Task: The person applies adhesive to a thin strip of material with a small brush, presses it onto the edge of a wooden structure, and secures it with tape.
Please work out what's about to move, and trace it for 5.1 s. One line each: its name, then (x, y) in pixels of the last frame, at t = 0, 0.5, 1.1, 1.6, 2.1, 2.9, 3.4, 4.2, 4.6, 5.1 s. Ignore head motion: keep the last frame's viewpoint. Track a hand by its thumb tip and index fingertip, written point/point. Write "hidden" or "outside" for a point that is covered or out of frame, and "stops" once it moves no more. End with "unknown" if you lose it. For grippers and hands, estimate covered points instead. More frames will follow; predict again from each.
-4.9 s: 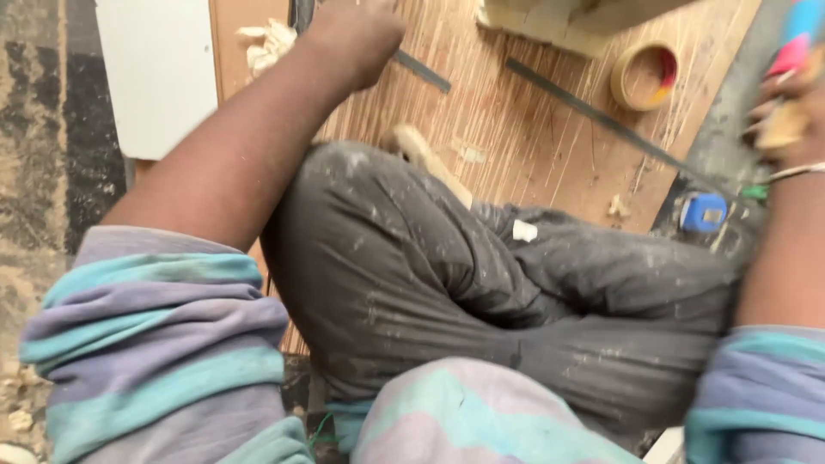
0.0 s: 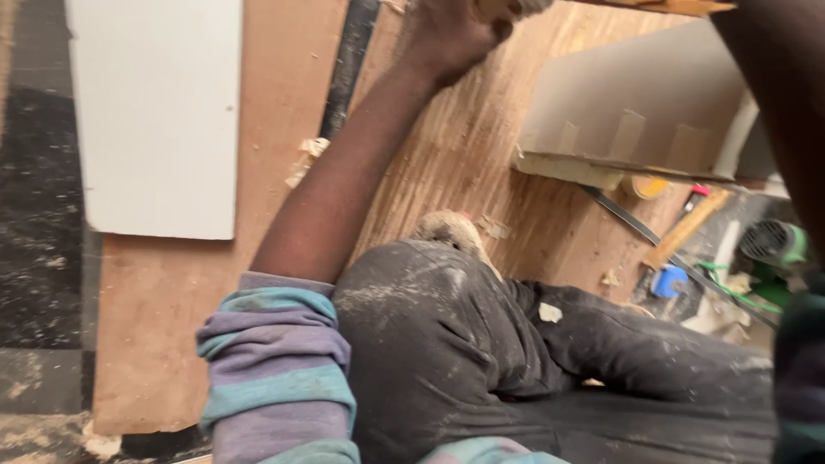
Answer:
thin grey edging strip: hidden hidden (553, 192) (532, 105) (669, 274) (621, 366) (635, 377) (640, 376) (631, 369) (631, 362)
flat dark glue applicator: hidden hidden outside (762, 138) outside (723, 350) (714, 332) (805, 322) (674, 378) (699, 339)
white glue container with stick: (505, 8) (490, 0) (510, 7) stops
left hand: (508, 18)/outside (491, 9)/outside (534, 133)/(577, 94) (522, 119)/(538, 77) (632, 302)/(642, 265) (630, 376)/(629, 347) (642, 390)/(640, 355) (642, 391)/(644, 358) (640, 381)/(638, 345) (639, 377)/(635, 341)

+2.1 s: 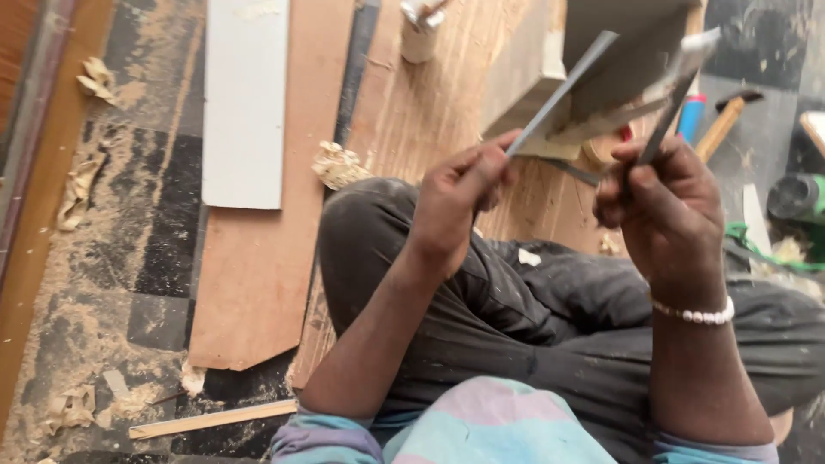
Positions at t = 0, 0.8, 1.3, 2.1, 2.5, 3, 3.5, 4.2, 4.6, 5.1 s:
thin grey edging strip: (528, 131) (571, 258) (579, 261) (581, 257) (572, 252) (573, 249) (595, 246) (632, 193) (642, 191) (644, 200)
flat dark glue applicator: (668, 113) (668, 225) (650, 208) (702, 160) (623, 260) (628, 212) (680, 234) (708, 168) (677, 218) (690, 181)
left hand: (498, 155)/(518, 137) (576, 262)/(579, 243) (583, 268)/(586, 244) (582, 268)/(585, 243) (577, 258)/(579, 233) (578, 257)/(578, 233) (603, 245)/(605, 216) (618, 223)/(628, 199) (622, 228)/(635, 202) (620, 235)/(631, 211)
right hand: (647, 173)/(634, 163) (674, 246)/(678, 226) (654, 230)/(662, 210) (688, 193)/(702, 171) (635, 265)/(639, 249) (631, 228)/(626, 208) (651, 255)/(657, 219) (707, 187)/(711, 164) (682, 227)/(696, 198) (715, 194)/(707, 176)

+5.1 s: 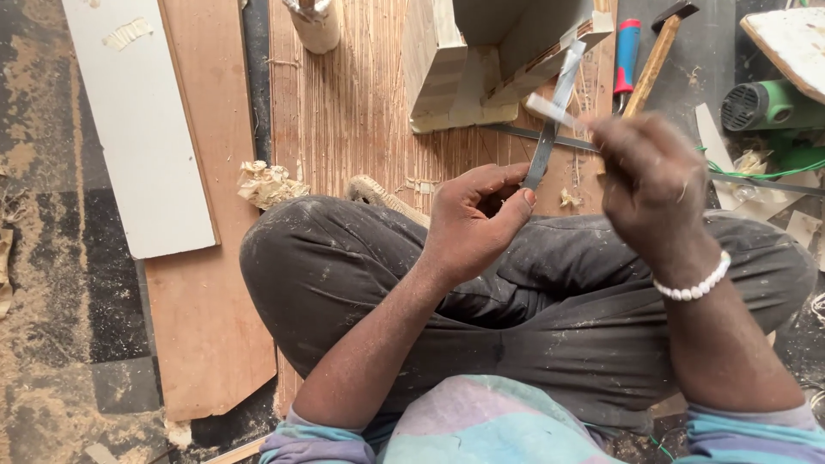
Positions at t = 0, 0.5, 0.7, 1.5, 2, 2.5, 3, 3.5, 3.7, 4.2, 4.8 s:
thin grey edging strip: (541, 157) (537, 146) (542, 153) (542, 139) (537, 155) (526, 171) (528, 176) (521, 177) (510, 172) (511, 168) (500, 155)
flat dark glue applicator: (580, 126) (570, 178) (592, 119) (613, 151) (602, 148) (586, 152) (583, 208) (552, 151) (568, 207) (540, 178) (550, 211)
left hand: (527, 198)/(534, 171) (525, 193)/(532, 168) (527, 197)/(535, 172) (548, 195)/(540, 169) (498, 80)/(525, 73) (480, 86)/(516, 69) (478, 88)/(514, 71) (481, 88)/(522, 74) (473, 83)/(514, 71) (471, 84)/(509, 70) (450, 69)/(493, 55)
right hand: (608, 134)/(594, 118) (582, 180)/(579, 156) (606, 133)/(606, 111) (554, 166)/(578, 129) (558, 170)/(577, 125) (577, 184)/(573, 126) (589, 212)/(580, 201) (562, 160)/(551, 143) (574, 203)/(565, 192) (563, 166)/(540, 164) (554, 211)/(546, 200)

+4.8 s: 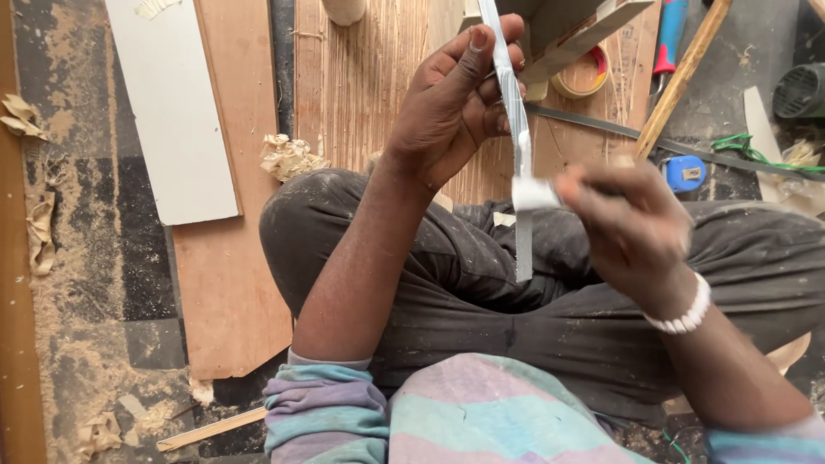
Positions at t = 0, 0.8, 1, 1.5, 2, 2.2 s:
thin grey edging strip: (520, 133) (519, 131) (516, 133) (511, 132) (505, 124) (506, 133)
flat dark glue applicator: (567, 193) (592, 249) (548, 157) (549, 142) (580, 274) (555, 167)
left hand: (472, 39)/(518, 25) (464, 36)/(513, 21) (463, 35)/(511, 20) (448, 39)/(483, 46) (442, 40)/(475, 37) (447, 38)/(482, 44)
right hand: (572, 194)/(563, 181) (591, 247)/(584, 237) (553, 177)/(553, 155) (565, 148)/(559, 135) (596, 266)/(582, 259) (558, 182)/(558, 161)

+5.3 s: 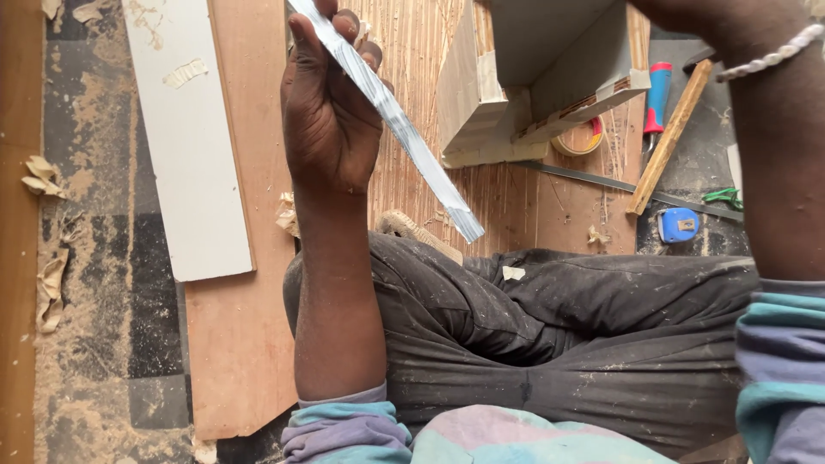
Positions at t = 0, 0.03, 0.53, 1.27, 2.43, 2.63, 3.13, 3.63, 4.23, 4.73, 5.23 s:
thin grey edging strip: (391, 112) (392, 111) (399, 111) (396, 113) (405, 116) (401, 117) (402, 114) (410, 113) (421, 116) (419, 119) (413, 149)
flat dark glue applicator: hidden hidden hidden (588, 0) (559, 3) outside outside outside outside outside (622, 10)
left hand: (288, 34)/(330, 21) (288, 34)/(331, 19) (302, 36)/(341, 7) (298, 37)/(336, 6) (311, 42)/(345, 9) (308, 40)/(343, 11) (308, 42)/(343, 8) (318, 34)/(356, 6) (335, 35)/(372, 13) (335, 37)/(372, 18) (331, 49)/(366, 31)
right hand: outside/(647, 12) outside/(647, 12) (611, 13)/outside (582, 55)/outside (575, 47)/(568, 7) (577, 45)/outside (606, 29)/outside (618, 24)/outside (628, 4)/outside (665, 15)/outside (646, 40)/(635, 8)

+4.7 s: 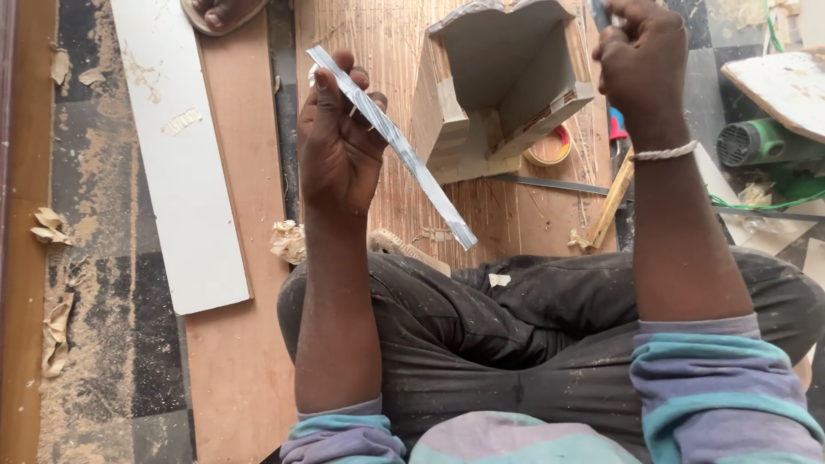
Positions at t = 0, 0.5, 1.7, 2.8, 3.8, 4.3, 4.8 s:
thin grey edging strip: (397, 143) (394, 170) (399, 158) (399, 153) (390, 156) (366, 156) (372, 157)
flat dark glue applicator: (602, 18) (572, 33) (584, 69) (521, 26) (511, 28) (571, 17) (593, 39)
left hand: (314, 78)/(346, 59) (310, 88)/(341, 70) (318, 83)/(345, 67) (312, 87)/(341, 65) (304, 79)/(333, 64) (273, 91)/(300, 66) (278, 94)/(309, 67)
right hand: (612, 33)/(595, 7) (597, 56)/(583, 30) (586, 51)/(588, 12) (542, 73)/(531, 34) (526, 69)/(519, 29) (590, 64)/(583, 23) (610, 71)/(597, 44)

